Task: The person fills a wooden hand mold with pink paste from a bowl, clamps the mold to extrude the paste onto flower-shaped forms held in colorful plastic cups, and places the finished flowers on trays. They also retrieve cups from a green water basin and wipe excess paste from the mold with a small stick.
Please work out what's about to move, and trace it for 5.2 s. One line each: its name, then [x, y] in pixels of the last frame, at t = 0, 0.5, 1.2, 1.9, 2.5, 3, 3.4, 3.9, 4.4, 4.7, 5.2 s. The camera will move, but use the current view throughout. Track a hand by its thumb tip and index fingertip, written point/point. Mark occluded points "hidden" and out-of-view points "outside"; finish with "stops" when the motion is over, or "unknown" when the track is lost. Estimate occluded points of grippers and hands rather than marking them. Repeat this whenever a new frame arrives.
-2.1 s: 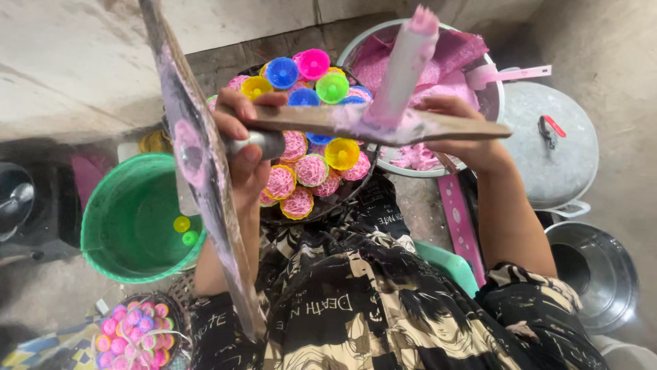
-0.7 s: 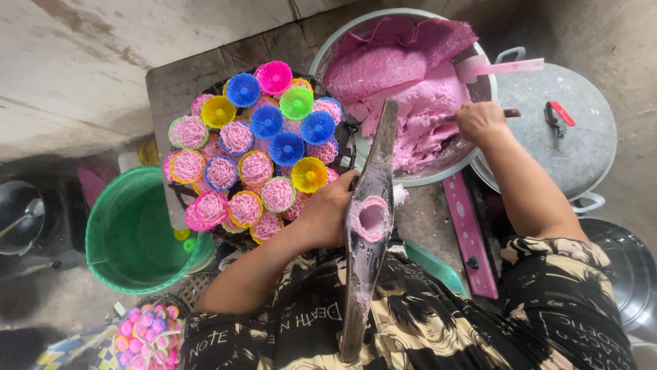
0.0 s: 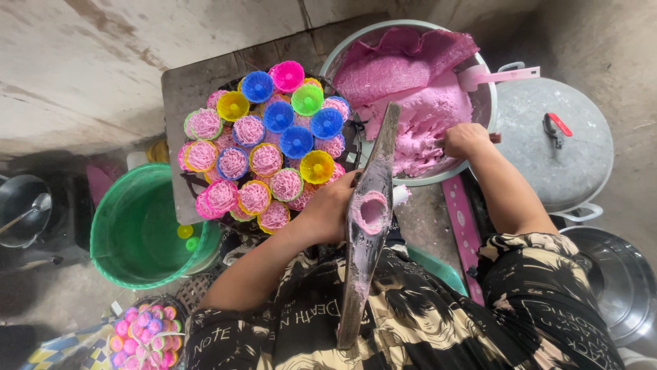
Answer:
wooden mold handle with metal barrel: [371, 211] [364, 197] [418, 122] [389, 98] [417, 121] [392, 110] [410, 128] [381, 99] [388, 108] [394, 109] [388, 116]
wooden plunger with white piston: [396, 195] [385, 192] [372, 188] [392, 188] [382, 187] [378, 191] [377, 195] [402, 184] [397, 198] [393, 208] [377, 204]
paste-covered knife with wooden handle: [450, 142] [466, 144] [526, 82] [529, 62] [525, 103] [536, 124] [510, 128] [541, 100] [474, 158] [461, 152] [449, 160]
left hand: [367, 224]/[375, 192] [362, 208]/[358, 180] [406, 138]/[404, 123] [392, 108]/[390, 99] [408, 130]/[402, 119] [389, 116]/[386, 111] [402, 135]/[400, 123] [385, 113]/[380, 97] [391, 121]/[385, 109] [393, 123]/[388, 113] [382, 119]/[379, 115]
right hand: [451, 146]/[453, 145] [467, 151]/[471, 154] [549, 97]/[547, 70] [541, 78]/[558, 46] [531, 114]/[552, 102] [535, 129]/[549, 112] [502, 131]/[512, 119] [557, 113]/[566, 98] [485, 167]/[489, 154] [466, 164]/[481, 154] [454, 171]/[466, 158]

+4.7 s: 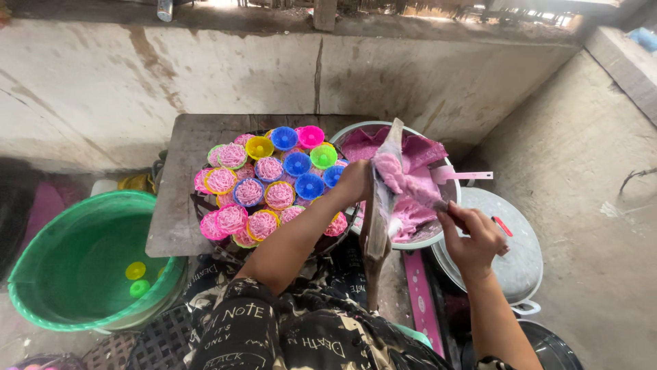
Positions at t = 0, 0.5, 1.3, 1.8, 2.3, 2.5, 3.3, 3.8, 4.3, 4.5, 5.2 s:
wooden mold handle with metal barrel: [384, 173] [378, 177] [312, 144] [268, 186] [290, 192] [302, 202] [330, 218] [358, 193] [344, 188] [355, 199] [354, 201]
wooden plunger with white piston: [374, 257] [360, 252] [350, 228] [367, 205] [353, 170] [333, 175] [433, 174] [386, 166] [366, 168] [379, 180] [375, 182]
left hand: [383, 183]/[378, 176] [373, 179]/[371, 176] [344, 172]/[347, 159] [289, 196]/[296, 159] [286, 206]/[278, 194] [295, 214]/[283, 203] [250, 147]/[279, 54] [274, 96]/[302, 89] [265, 95]/[282, 100] [274, 104]/[295, 109] [270, 98]/[297, 105]
right hand: [442, 215]/[454, 208] [432, 221]/[442, 211] [441, 213]/[451, 204] [397, 217]/[357, 208] [338, 219]/[362, 139] [331, 238]/[338, 165] [469, 228]/[394, 268] [447, 194]/[420, 222] [420, 200]/[412, 227] [430, 215]/[423, 233] [425, 222]/[416, 245]

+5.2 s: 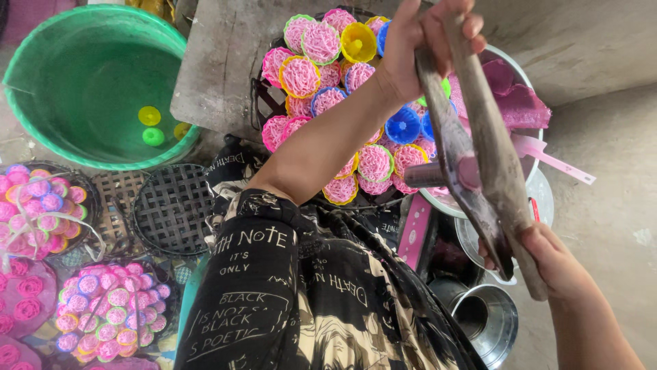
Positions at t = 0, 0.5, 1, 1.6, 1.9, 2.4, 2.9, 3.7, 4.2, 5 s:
wooden mold handle with metal barrel: [460, 173] [452, 123] [430, 110] [422, 120] [424, 134] [433, 97] [528, 144] [294, 141] [197, 112] [275, 57]
wooden plunger with white piston: [499, 164] [487, 115] [458, 97] [453, 110] [454, 125] [464, 92] [579, 134] [547, 231] [378, 114] [394, 101]
paste-covered knife with wooden handle: hidden [470, 202] [470, 202] [470, 202] [470, 202] [470, 202] [470, 202] [470, 202] [489, 194] [517, 183]
left hand: outside/[458, 15] outside outside outside outside outside [502, 131]/[500, 124] [320, 157]/[336, 123] [244, 110]/[245, 76] [306, 72]/[304, 43]
right hand: [522, 225]/[488, 233] [519, 156]/[477, 184] [494, 144]/[473, 169] [486, 157]/[473, 175] [484, 171]/[471, 187] [475, 158]/[458, 165] [614, 165]/[614, 118] [586, 240]/outside [453, 171]/[471, 158] [515, 185]/[511, 189]

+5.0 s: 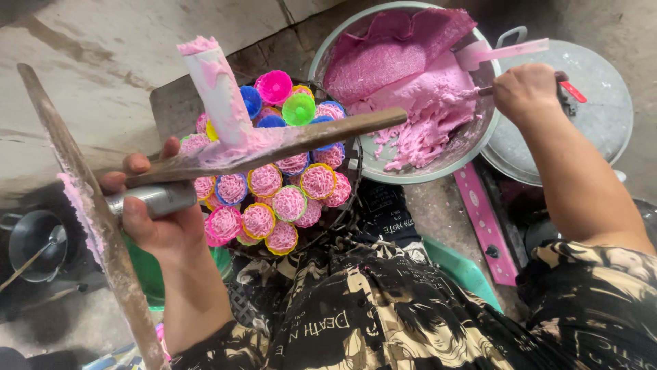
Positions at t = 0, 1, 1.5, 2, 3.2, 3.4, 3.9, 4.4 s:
wooden mold handle with metal barrel: [97, 214] [237, 131] [249, 142] [270, 145] [408, 108] [400, 93] [423, 110] [408, 96]
wooden plunger with white piston: [241, 152] [340, 121] [349, 134] [367, 139] [418, 173] [425, 162] [397, 172] [397, 164]
paste-covered knife with wooden handle: [491, 90] [472, 99] [452, 127] [468, 123] [509, 62] [498, 98] [498, 84] [555, 55]
left hand: [134, 200]/[117, 186] [293, 127]/[271, 100] [305, 142]/[284, 117] [326, 151]/[313, 121] [406, 124]/[400, 112] [404, 111]/[399, 98] [412, 127]/[409, 107] [397, 104]/[399, 90]
right hand: [504, 87]/[507, 93] [483, 95]/[481, 97] [456, 128]/[454, 127] [480, 123]/[481, 121] [523, 91]/[503, 90] [517, 116]/[495, 117] [518, 104]/[513, 81] [582, 80]/[605, 48]

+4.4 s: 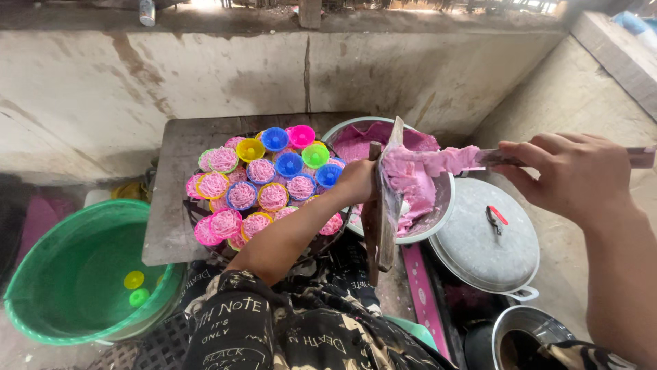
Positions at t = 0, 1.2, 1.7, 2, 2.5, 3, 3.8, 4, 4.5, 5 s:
wooden mold handle with metal barrel: [388, 173] [382, 171] [383, 173] [381, 167] [391, 181] [378, 150] [368, 159] [377, 162] [376, 167] [325, 141]
wooden plunger with white piston: [370, 224] [365, 216] [362, 220] [363, 217] [364, 224] [392, 213] [368, 226] [366, 224] [369, 228] [354, 216]
paste-covered knife with wooden handle: [488, 157] [483, 171] [440, 180] [486, 164] [443, 181] [456, 169] [424, 198] [438, 183] [446, 178] [448, 197]
left hand: [380, 176]/[382, 168] [378, 179]/[376, 170] [374, 180]/[374, 172] [374, 180]/[370, 170] [383, 190]/[379, 180] [382, 170]/[377, 160] [367, 164]/[365, 159] [370, 172]/[369, 162] [368, 172]/[368, 166] [342, 164]/[348, 154]
right hand: [503, 163]/[514, 147] [492, 180]/[499, 166] [459, 185]/[447, 171] [500, 167]/[511, 154] [447, 180]/[445, 178] [466, 179]/[468, 168] [429, 207]/[439, 197] [436, 196]/[443, 187] [446, 192]/[453, 186] [452, 209]/[460, 203]

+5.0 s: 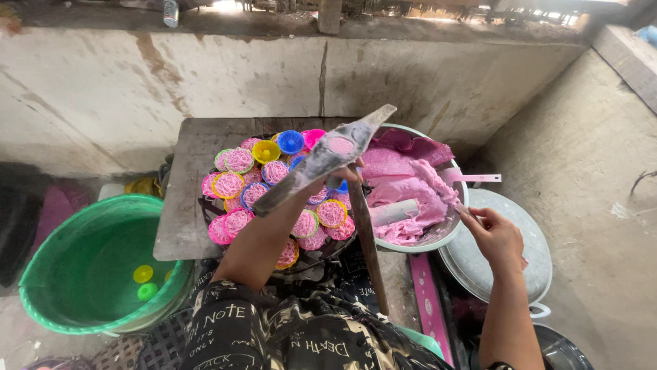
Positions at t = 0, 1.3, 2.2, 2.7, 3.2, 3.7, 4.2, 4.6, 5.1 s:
wooden mold handle with metal barrel: [340, 146] [261, 227] [140, 280] [141, 286] [144, 295] [146, 283] [163, 279] [170, 269] [251, 230]
wooden plunger with white piston: [364, 221] [279, 213] [86, 311] [86, 317] [84, 323] [90, 310] [121, 307] [126, 303] [271, 199]
paste-covered knife with wooden handle: [458, 207] [399, 222] stops
round black woven tray stacked with colorful cups: [281, 200] [281, 200] [293, 207] [285, 211] [275, 207] [275, 204] [278, 204] [271, 204] [250, 188]
left hand: [356, 169]/[361, 159] [275, 242]/[269, 222] [150, 281]/[151, 262] [143, 285]/[154, 269] [136, 288]/[156, 272] [133, 283]/[164, 274] [154, 272]/[182, 267] [154, 263]/[178, 249] [258, 246]/[251, 220]
right hand: [462, 218]/[471, 212] [279, 275]/[273, 193] [368, 193]/[364, 203] [362, 245]/[355, 249] [334, 270]/[328, 274] [365, 212]/[359, 213] [355, 225]/[348, 230] [337, 268]/[330, 268] [346, 240]/[304, 225]

